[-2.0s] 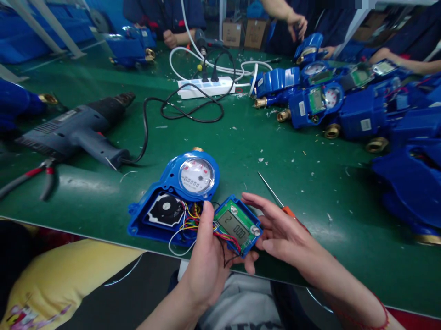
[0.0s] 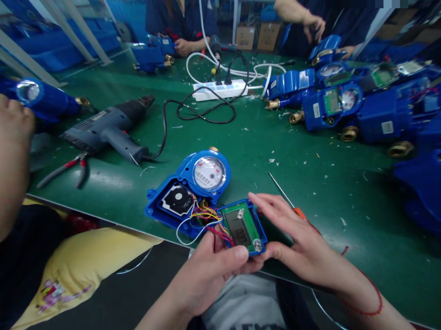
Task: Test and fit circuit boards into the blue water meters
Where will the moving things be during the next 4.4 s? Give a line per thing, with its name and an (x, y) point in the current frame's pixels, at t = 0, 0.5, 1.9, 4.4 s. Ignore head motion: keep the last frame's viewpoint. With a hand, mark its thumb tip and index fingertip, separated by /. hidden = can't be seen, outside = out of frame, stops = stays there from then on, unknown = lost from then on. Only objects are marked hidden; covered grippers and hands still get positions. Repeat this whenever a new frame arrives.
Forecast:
green LCD circuit board in blue tray: (242, 228) (238, 233) (243, 224) (167, 154)
left hand: (247, 242)/(253, 225) (252, 254)/(249, 239) (209, 291)/(211, 266) (127, 155)/(155, 153)
right hand: (261, 250)/(249, 198) (258, 250)/(242, 212) (256, 255)/(242, 194) (151, 147)/(161, 137)

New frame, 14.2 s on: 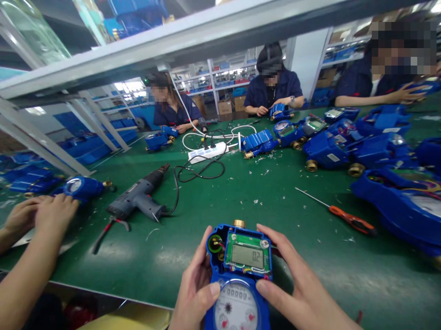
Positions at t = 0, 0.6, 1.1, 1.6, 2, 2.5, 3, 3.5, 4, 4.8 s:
blue water meter body with round dial: (238, 282) (243, 283) (242, 281) (236, 281) (238, 281) (239, 284) (239, 287) (242, 281) (244, 276) (237, 271)
green LCD circuit board in blue tray: (248, 254) (254, 254) (254, 250) (244, 248) (248, 251) (250, 254) (250, 257) (253, 249) (255, 246) (244, 243)
left hand: (221, 276)/(214, 229) (227, 277)/(216, 230) (226, 272)/(216, 230) (218, 267)/(210, 233) (217, 272)/(210, 233) (221, 274)/(214, 232) (220, 277)/(214, 232) (222, 266)/(216, 229) (230, 283)/(217, 230) (216, 287)/(215, 229)
right hand: (258, 281)/(261, 230) (265, 276)/(266, 231) (268, 277)/(246, 263) (274, 267)/(268, 223) (262, 277)/(256, 229) (265, 279)/(258, 232) (260, 277)/(257, 235) (252, 268)/(250, 227) (251, 259)/(252, 227) (239, 250)/(240, 223)

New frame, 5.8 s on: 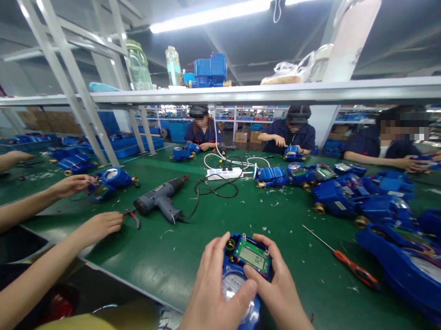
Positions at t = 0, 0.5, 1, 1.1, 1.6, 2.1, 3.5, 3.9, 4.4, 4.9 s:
blue water meter body with round dial: (243, 276) (254, 287) (259, 292) (259, 290) (257, 283) (251, 287) (232, 283) (232, 283) (233, 277) (230, 281)
green LCD circuit board in blue tray: (252, 256) (249, 270) (253, 275) (252, 276) (259, 269) (248, 267) (243, 268) stops
left hand: (244, 274)/(227, 235) (254, 282)/(242, 228) (257, 296)/(249, 239) (254, 296)/(251, 238) (272, 284)/(238, 231) (261, 281)/(235, 228) (232, 313)/(219, 253) (232, 315)/(220, 253) (230, 307)/(221, 249) (224, 309)/(223, 250)
right hand: (249, 264)/(256, 238) (257, 301)/(260, 257) (251, 313)/(252, 266) (255, 312)/(257, 267) (253, 307)/(265, 263) (252, 306)/(262, 269) (252, 316)/(229, 252) (248, 314)/(227, 251) (250, 307)/(231, 247) (248, 291)/(237, 244)

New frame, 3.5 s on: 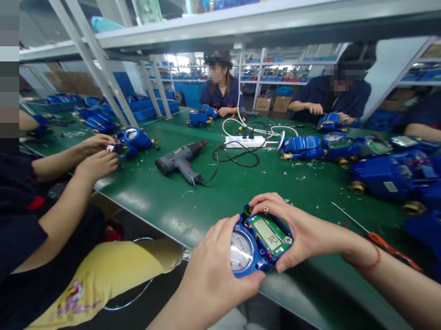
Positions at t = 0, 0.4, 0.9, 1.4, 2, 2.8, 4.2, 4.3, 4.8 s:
blue water meter body with round dial: (254, 246) (255, 246) (255, 241) (252, 244) (256, 245) (255, 251) (241, 238) stops
green LCD circuit board in blue tray: (269, 235) (266, 234) (267, 231) (268, 232) (262, 232) (254, 242) (253, 214) (251, 212) (232, 211)
left hand: (253, 270)/(240, 217) (252, 271)/(240, 217) (250, 265)/(242, 213) (244, 265)/(244, 215) (276, 257)/(263, 218) (288, 279)/(269, 225) (261, 199)/(253, 185) (253, 221)/(250, 194) (229, 252)/(235, 190)
right hand: (277, 279)/(253, 218) (275, 278)/(251, 216) (275, 271)/(254, 213) (277, 259)/(262, 211) (287, 279)/(264, 201) (236, 280)/(255, 216) (256, 229)/(263, 202) (256, 224)/(259, 200) (238, 273)/(264, 223)

